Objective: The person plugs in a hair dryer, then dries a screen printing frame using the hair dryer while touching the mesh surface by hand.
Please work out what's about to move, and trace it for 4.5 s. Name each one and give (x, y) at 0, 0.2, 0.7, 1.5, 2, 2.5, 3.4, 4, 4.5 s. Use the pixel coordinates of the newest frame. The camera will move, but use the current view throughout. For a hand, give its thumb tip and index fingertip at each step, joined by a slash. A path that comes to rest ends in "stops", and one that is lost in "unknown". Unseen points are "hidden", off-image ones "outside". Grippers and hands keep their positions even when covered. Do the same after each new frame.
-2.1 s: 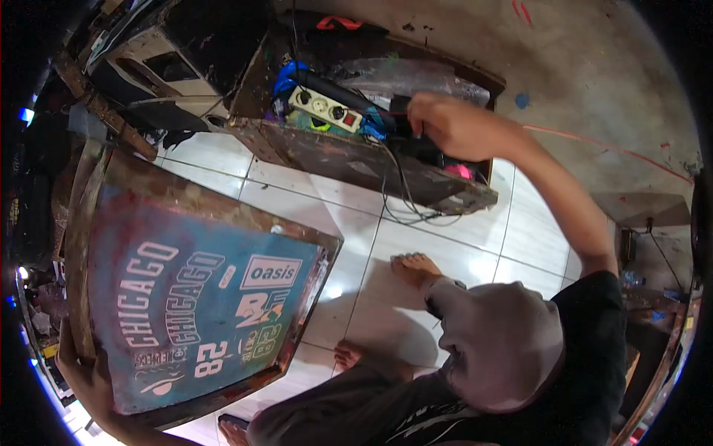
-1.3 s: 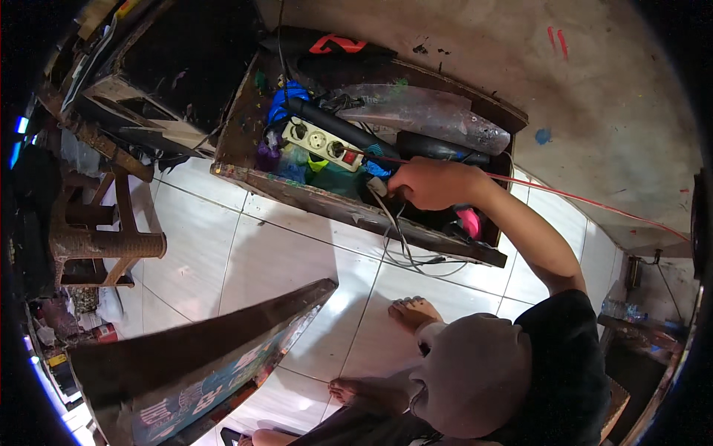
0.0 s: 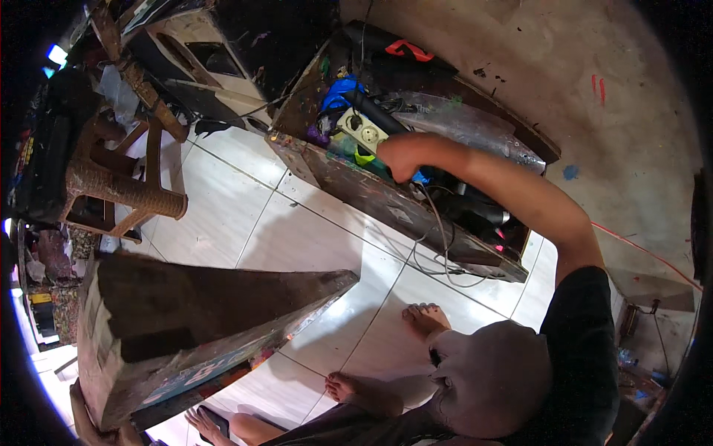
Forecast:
wooden screen printing frame with blue mesh: (195, 340) (201, 329) (201, 318) (197, 310) (195, 307) (196, 310) (198, 305) (204, 302) (196, 324)
black hair dryer: (476, 212) (476, 212) (476, 212) (476, 212) (476, 212) (476, 212) (476, 212) (481, 220) (492, 221)
left hand: (105, 404)/(69, 382) (105, 403)/(71, 381) (110, 398)/(75, 369) (104, 388)/(65, 361) (101, 385)/(66, 357) (102, 383)/(67, 353) (102, 376)/(67, 348) (87, 358)/(57, 327) (91, 358)/(58, 324)
right hand: (405, 176)/(405, 168) (379, 136)/(387, 134) (376, 122)/(383, 112) (378, 124)/(379, 116) (375, 125)/(378, 120) (374, 125)/(375, 119) (364, 125)/(381, 106) (475, 218)/(486, 213) (538, 246)/(550, 225)

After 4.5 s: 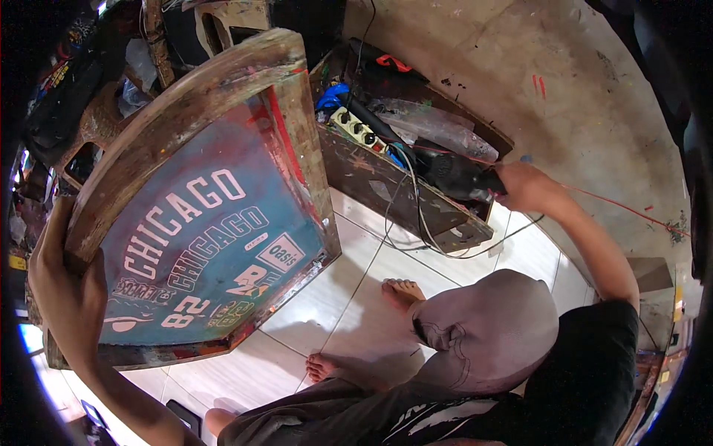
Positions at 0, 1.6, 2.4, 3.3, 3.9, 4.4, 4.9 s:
wooden screen printing frame with blue mesh: (203, 234) (241, 258) (231, 261) (225, 262) (226, 262) (235, 262) (242, 263)
black hair dryer: (457, 176) (297, 179) (271, 151) (256, 163) (239, 124) (262, 138) (259, 146)
left hand: (75, 250)/(59, 192) (174, 172)/(173, 161) (152, 179)/(155, 164) (140, 185)/(144, 178) (145, 188)/(146, 175) (159, 196)/(151, 186) (169, 203)/(160, 186)
right hand: (498, 199)/(506, 184) (316, 224)/(309, 196) (283, 203)/(269, 189) (269, 214)/(250, 201) (244, 172)/(251, 155) (270, 193)/(268, 168) (274, 204)/(272, 182)

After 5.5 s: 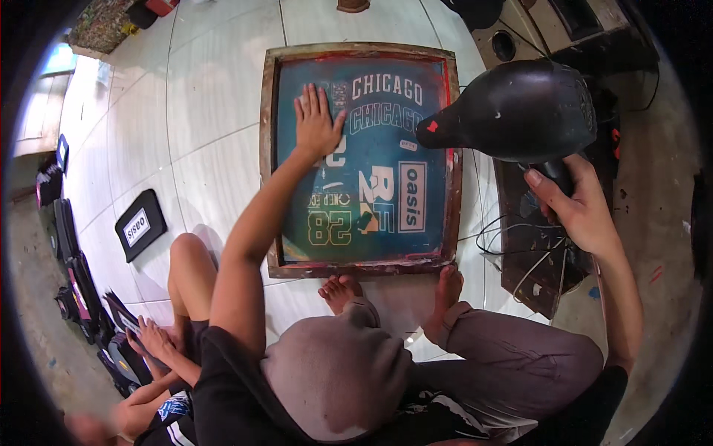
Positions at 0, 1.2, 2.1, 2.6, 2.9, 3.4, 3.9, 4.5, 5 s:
black hair dryer: (518, 113) (528, 115) (492, 152) (390, 182) (353, 145) (393, 133) (403, 102) (396, 102) (368, 173)
left hand: (346, 112)/(324, 87) (413, 97)/(395, 69) (423, 235)/(436, 206) (354, 219)/(349, 184) (332, 201)/(304, 175) (332, 166)/(306, 140) (362, 183)/(355, 148) (362, 181)/(354, 149) (332, 262)/(305, 240)
right hand: (529, 174)/(530, 163) (536, 168)/(539, 155) (514, 187)/(517, 176) (425, 216)/(421, 194) (391, 181)/(391, 167) (419, 164)/(417, 154) (424, 141)/(423, 125) (418, 138)/(420, 128) (398, 202)/(392, 182)

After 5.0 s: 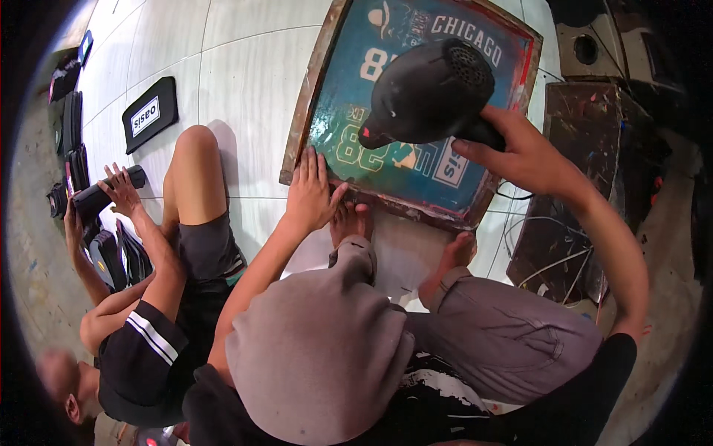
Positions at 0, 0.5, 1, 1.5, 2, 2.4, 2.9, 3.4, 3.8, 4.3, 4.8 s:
black hair dryer: (432, 95) (423, 120) (416, 111) (409, 93) (418, 79) (438, 79) (461, 80) (542, 41) (582, 64) (575, 91) (558, 92)
left hand: (346, 179)/(321, 147) (366, 181)/(326, 153) (376, 171)/(356, 137) (370, 128)/(345, 97) (375, 111)/(363, 78) (374, 120)/(356, 81) (361, 175)/(328, 143) (432, 33)/(402, 1) (504, 118)/(516, 89) (494, 124)/(504, 97) (447, 51)/(477, 65)
right hand: (460, 141)/(454, 116) (453, 167)/(448, 139) (445, 159)/(440, 132) (431, 146)/(432, 118) (434, 132)/(438, 106) (453, 137)/(451, 116) (478, 131)/(471, 112) (540, 82)/(545, 79) (575, 100)/(579, 100) (572, 129)/(574, 127) (556, 141)/(557, 138)

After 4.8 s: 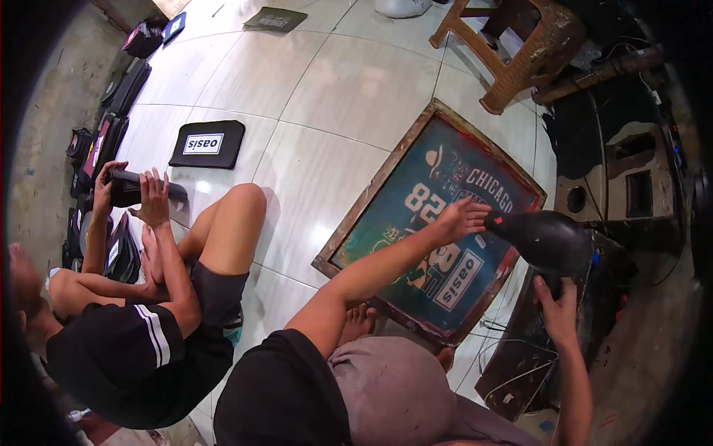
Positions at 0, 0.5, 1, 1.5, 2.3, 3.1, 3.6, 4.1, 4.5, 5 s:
wooden screen printing frame with blue mesh: (437, 223) (437, 223) (444, 225) (444, 226) (450, 222) (463, 202) (446, 202) (433, 212) (427, 217) (427, 220)
black hair dryer: (546, 240) (518, 241) (506, 226) (636, 153) (566, 226) (542, 247) (495, 269) (478, 292) (487, 302) (488, 303)
left hand: (470, 193)/(489, 208) (434, 190)/(432, 207) (369, 204)/(373, 190) (350, 230)/(348, 203) (414, 142)/(408, 127) (385, 126)/(393, 111) (378, 118)/(375, 113) (369, 108)/(367, 102) (371, 114)/(370, 113) (374, 121)/(373, 125)
right hand: (537, 276)/(538, 274) (518, 278)/(521, 276) (507, 273)/(509, 258) (615, 212)/(608, 195) (567, 269)/(578, 247) (540, 292)/(544, 268) (493, 311)/(494, 290) (482, 326)/(486, 308) (495, 331)/(499, 321) (488, 331)/(493, 333)

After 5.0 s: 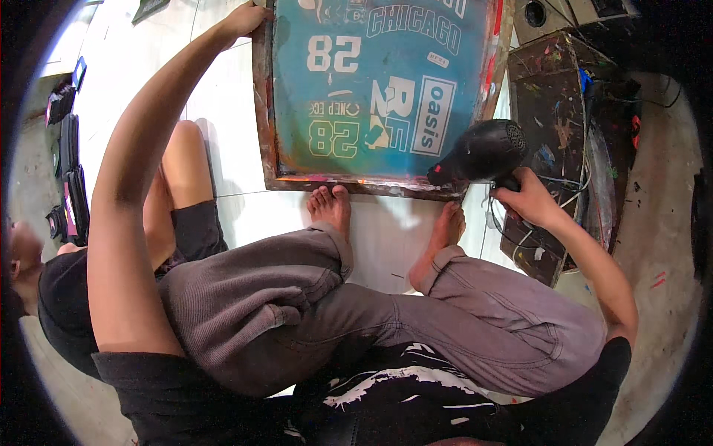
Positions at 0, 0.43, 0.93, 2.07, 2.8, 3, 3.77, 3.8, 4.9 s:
wooden screen printing frame with blue mesh: (377, 83) (378, 80) (380, 79) (381, 72) (382, 69) (382, 70) (381, 67) (381, 65) (377, 59)
black hair dryer: (482, 154) (473, 153) (449, 148) (393, 142) (351, 134) (343, 131) (379, 93) (382, 83) outside
right hand: (494, 189)/(502, 192) (482, 189)/(488, 190) (459, 190)/(455, 178) (400, 186)/(411, 186) (363, 178)/(368, 168) (353, 172)/(356, 155) (392, 139)/(393, 124) (395, 131)/(396, 117) (413, 45)/(428, 45)

